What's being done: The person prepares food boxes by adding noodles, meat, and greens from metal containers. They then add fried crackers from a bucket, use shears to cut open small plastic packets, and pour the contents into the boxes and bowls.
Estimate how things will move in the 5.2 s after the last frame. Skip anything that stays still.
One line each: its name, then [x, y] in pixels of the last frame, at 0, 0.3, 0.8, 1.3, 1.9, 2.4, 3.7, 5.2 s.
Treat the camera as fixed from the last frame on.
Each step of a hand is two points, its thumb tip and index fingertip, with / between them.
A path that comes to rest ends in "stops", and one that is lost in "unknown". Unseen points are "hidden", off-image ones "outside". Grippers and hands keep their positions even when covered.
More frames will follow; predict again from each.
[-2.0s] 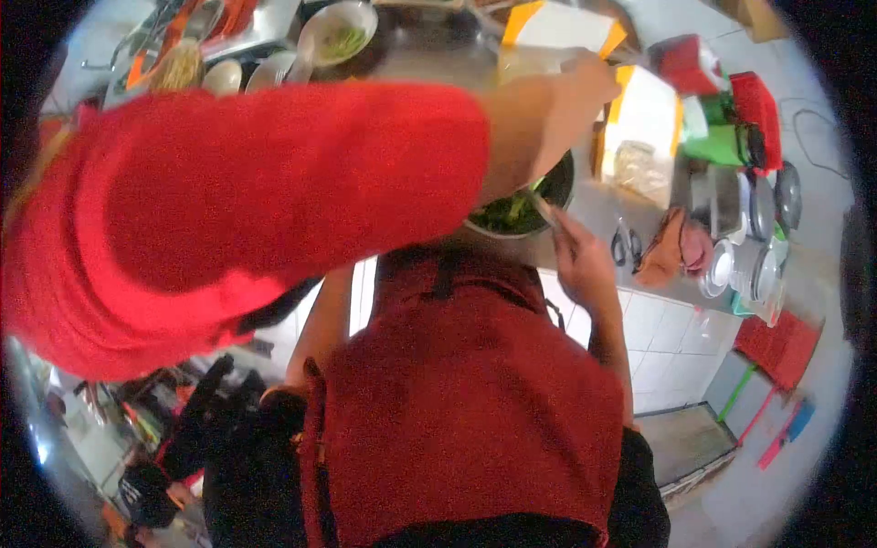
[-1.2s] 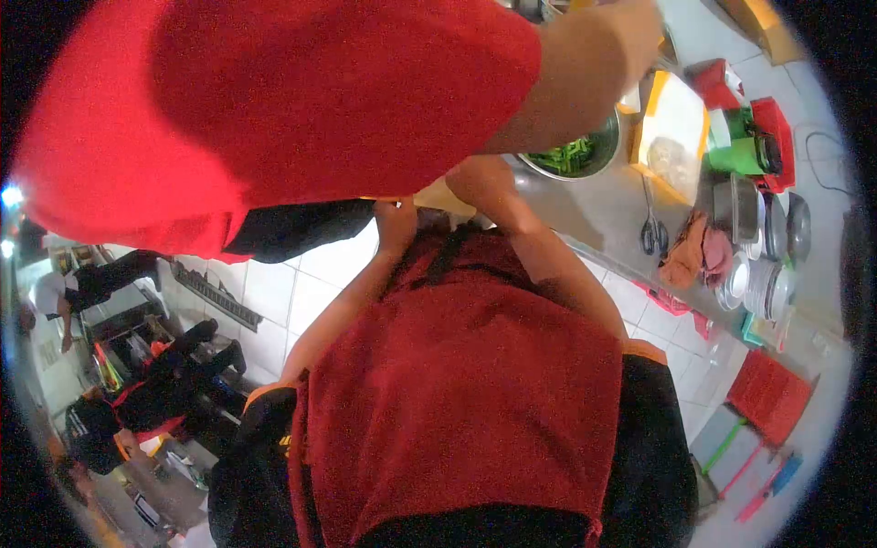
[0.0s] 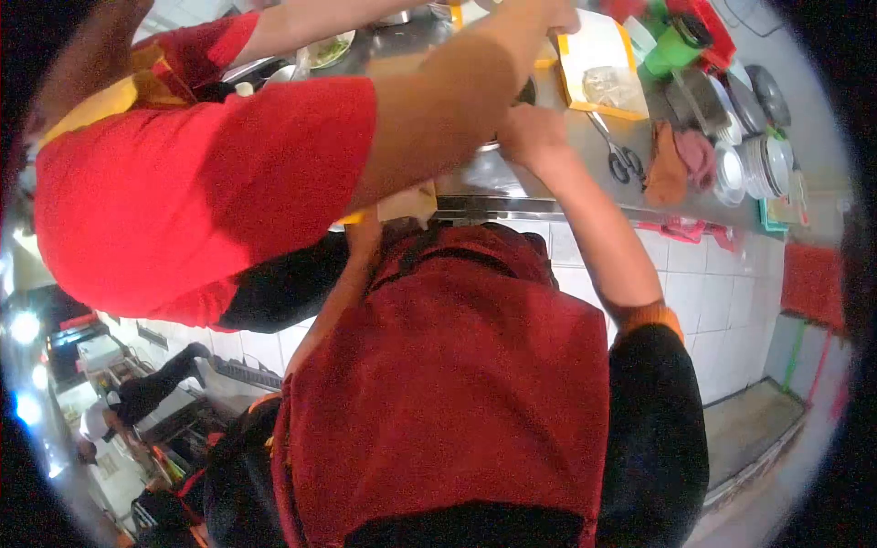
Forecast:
yellow takeout box of noodles with toppings: [404, 203] [408, 193] [398, 160] [377, 151] [365, 101] [357, 92] stops
steel bowl of greens: [522, 96] [522, 96] [522, 96] [522, 96] [522, 96] [522, 96] outside hidden
metal tongs: hidden [515, 100] [386, 150] [451, 119] [510, 99] [510, 99] outside hidden
clear plastic sheet: hidden hidden hidden [395, 183] [395, 183] [374, 108] [340, 107] [340, 107]
left hand: [375, 201]/[373, 203] [372, 190]/[369, 187] [378, 192]/[376, 187] [353, 175]/[352, 175] [327, 132]/[320, 136] [346, 99]/[342, 97] [374, 113]/[384, 91] [672, 204]/[661, 199]
right hand: [512, 130]/[514, 129] [531, 110]/[531, 108] [396, 166]/[402, 160] [450, 123]/[459, 105] [379, 174]/[371, 149] [394, 148]/[399, 104] outside [746, 231]/[744, 218]

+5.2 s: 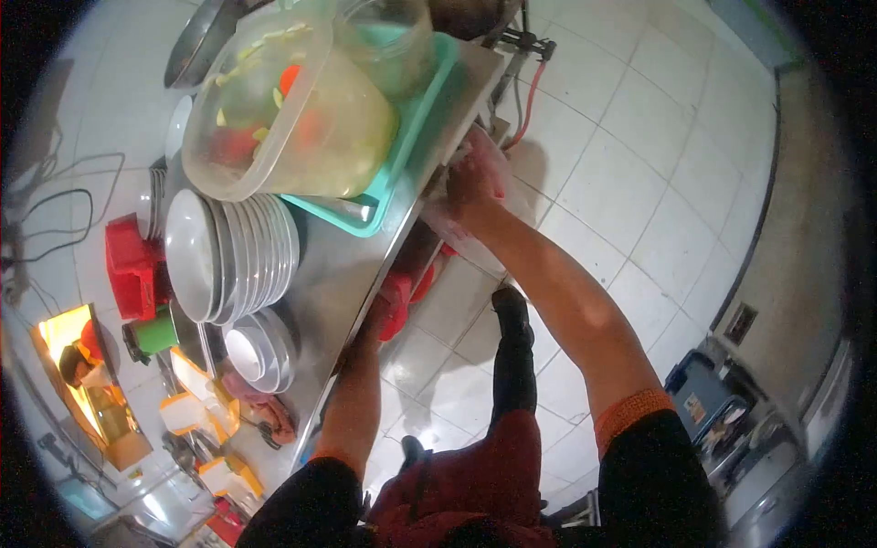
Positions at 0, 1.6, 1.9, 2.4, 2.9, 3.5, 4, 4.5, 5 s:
yellow takeout box of noodles with toppings: [230, 479] [230, 479] [230, 479] [230, 479] [230, 479] [227, 476] [243, 467] [244, 451] [236, 470]
small sauce packets: [473, 175] hidden hidden [254, 496] [251, 495] hidden hidden hidden hidden
left hand: [382, 281]/[379, 281] [405, 322]/[411, 322] [300, 495]/[306, 488] [252, 497]/[244, 495] [246, 497]/[243, 494] [234, 495]/[233, 496] [247, 489]/[244, 486] [253, 478]/[253, 478] [206, 492]/[206, 486]
right hand: [470, 141]/[444, 134] [403, 420]/[400, 428] [306, 483]/[314, 484] [251, 496]/[252, 490] [253, 492]/[251, 485] [261, 494]/[266, 485] [280, 469]/[279, 461] [259, 468]/[261, 450] [226, 508]/[231, 499]

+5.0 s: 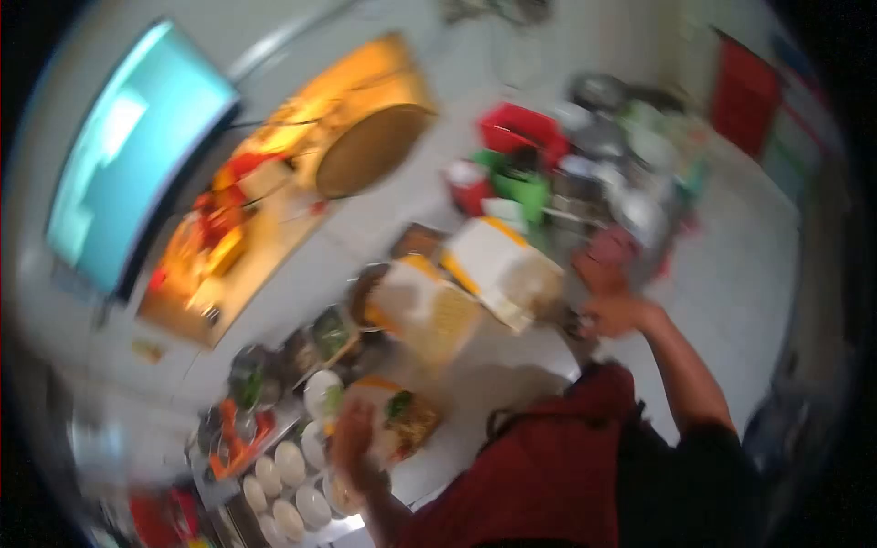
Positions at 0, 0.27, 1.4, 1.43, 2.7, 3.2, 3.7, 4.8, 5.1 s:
metal tongs: hidden hidden hidden hidden hidden [680, 175] [676, 177] [605, 95] [603, 80]
left hand: [371, 406]/[366, 402] [535, 275]/[533, 258] [632, 328]/[630, 339] [631, 295]/[628, 307] [567, 331]/[550, 341] [588, 288]/[577, 293] [591, 233]/[585, 234] [629, 339]/[621, 347] [648, 407]/[641, 416]
right hand: [579, 332]/[588, 322] [650, 246]/[641, 235] [602, 75]/[597, 67] [602, 77]/[596, 69] [690, 136]/[692, 131] [691, 182]/[691, 177] [685, 180]/[687, 183] [612, 94]/[615, 95] [612, 83]/[615, 84]

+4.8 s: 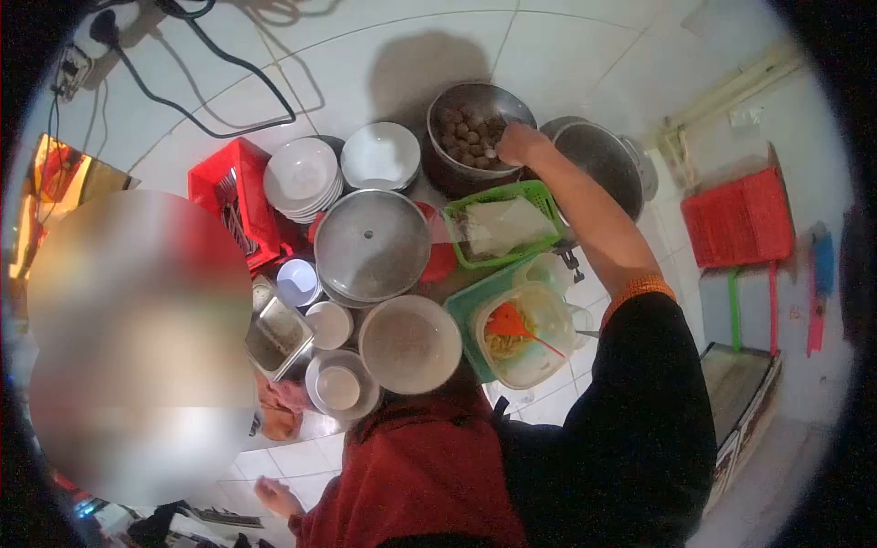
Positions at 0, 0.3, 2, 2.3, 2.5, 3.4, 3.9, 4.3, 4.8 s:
metal tongs: [493, 141] [498, 124] [515, 101] [236, 334] [144, 424] [208, 464] [342, 491] [352, 500] [329, 460]
clear plastic bucket of crackers: hidden hidden hidden hidden hidden hidden hidden [320, 382] [315, 402]
left hand: [268, 476]/[262, 473] [308, 497]/[302, 497] [282, 495]/[270, 493] [187, 466]/[186, 466] [125, 425]/[121, 427] [160, 429]/[152, 418] [283, 427]/[287, 422] [300, 387]/[305, 380] [301, 420]/[303, 413]
right hand: [506, 149]/[515, 150] [508, 139]/[519, 141] [537, 134]/[542, 123] [251, 362]/[240, 321] [151, 429]/[140, 416] [216, 483]/[219, 469] [343, 503]/[348, 495] [354, 508]/[357, 502] [332, 470]/[337, 462]

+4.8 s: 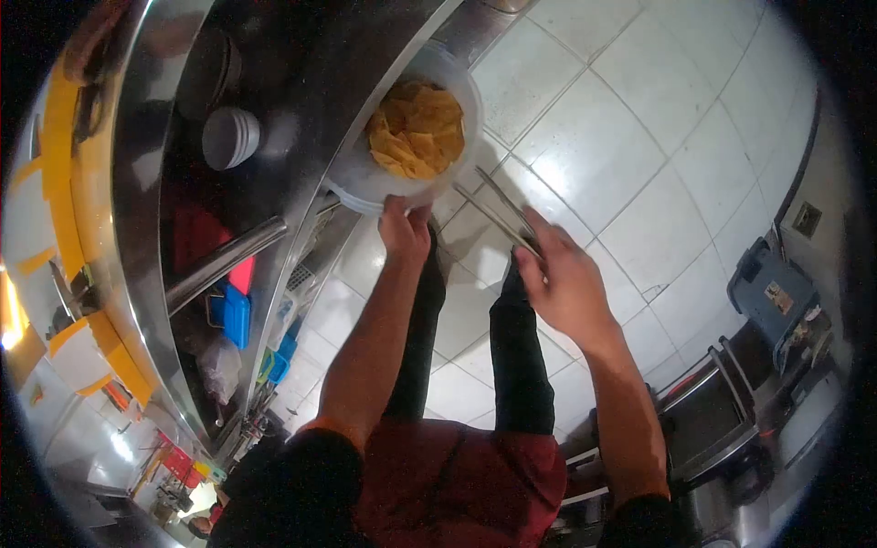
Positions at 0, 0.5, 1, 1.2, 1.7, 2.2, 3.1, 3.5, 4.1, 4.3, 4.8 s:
yellow takeout box of noodles with toppings: [99, 359] [99, 359] [99, 359] [99, 359] [99, 359] [99, 359] [110, 365] [53, 381] hidden hidden hidden
yellow takeout box of plain noodles: [47, 228] [47, 228] [47, 228] [47, 228] [47, 228] [47, 228] [47, 228] [47, 228] [47, 228] [47, 228] [64, 208]
metal tongs: [504, 216] [476, 189] [455, 192] [455, 194] [627, 321] [107, 417] [93, 317] [28, 324] hidden hidden hidden
clear plastic bucket of crackers: [408, 130] [495, 195] [504, 198] [492, 189] hidden hidden hidden hidden hidden hidden hidden
fried cracker: hidden hidden hidden [429, 191] [534, 267] [112, 413] [113, 362] [55, 384] hidden hidden hidden
small sauce packets: [140, 384] [140, 384] [140, 384] [140, 384] [140, 384] [140, 384] [145, 389] [86, 411] hidden hidden hidden
left hand: [397, 190]/[398, 178] [463, 268]/[459, 256] [467, 269]/[466, 265] [455, 260]/[455, 254] [363, 188]/[368, 174] [301, 326]/[315, 302] [130, 375]/[134, 368] [77, 392]/[84, 385] unknown
right hand: [528, 250]/[531, 216] [495, 199]/[509, 190] [468, 201]/[485, 202] [473, 202]/[487, 201] [674, 361]/[669, 376] [94, 436]/[102, 418] [98, 334]/[105, 323] [37, 348]/[37, 336] unknown

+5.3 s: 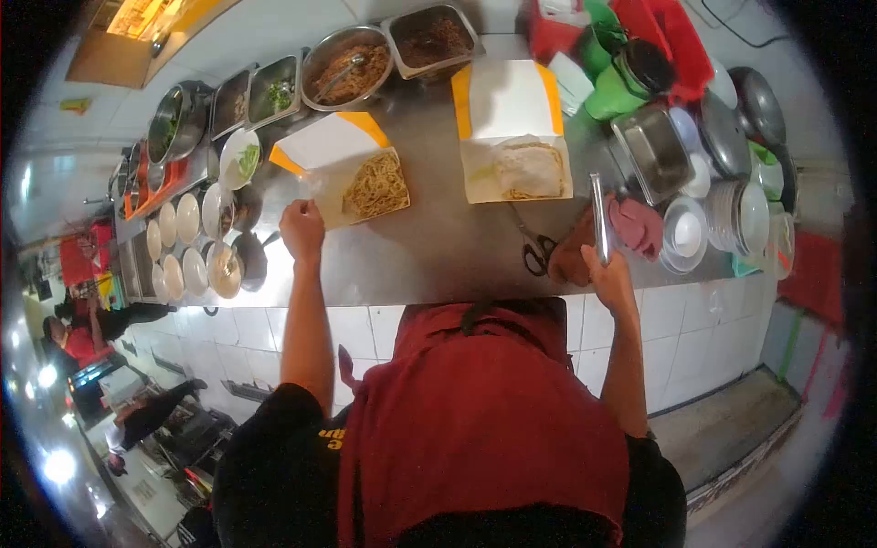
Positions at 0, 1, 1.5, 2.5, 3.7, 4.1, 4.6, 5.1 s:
yellow takeout box of plain noodles: [511, 132] [448, 182] [461, 179] [462, 179] [243, 217] [261, 205] [262, 208] [237, 214]
metal tongs: hidden hidden hidden hidden [172, 115] [161, 111] [145, 107] [238, 205]
metal tongs: [600, 219] [787, 284] [738, 267] hidden hidden hidden hidden hidden
clear plastic sheet: [526, 169] [460, 216] [470, 214] [485, 212] [260, 235] [258, 240] [256, 246] [253, 253]
left hand: [314, 198]/[309, 198] [410, 228]/[401, 201] [427, 222]/[408, 203] [423, 228]/[418, 214] [242, 270]/[243, 270] [267, 207]/[269, 188] [265, 223]/[273, 220] [237, 250]/[244, 247]
right hand: [586, 246]/[591, 261] [786, 301]/[788, 311] [735, 268]/[741, 269] [734, 253]/[741, 249] [178, 109]/[177, 102] [164, 117]/[169, 114] [146, 105]/[149, 99] [239, 207]/[248, 201]

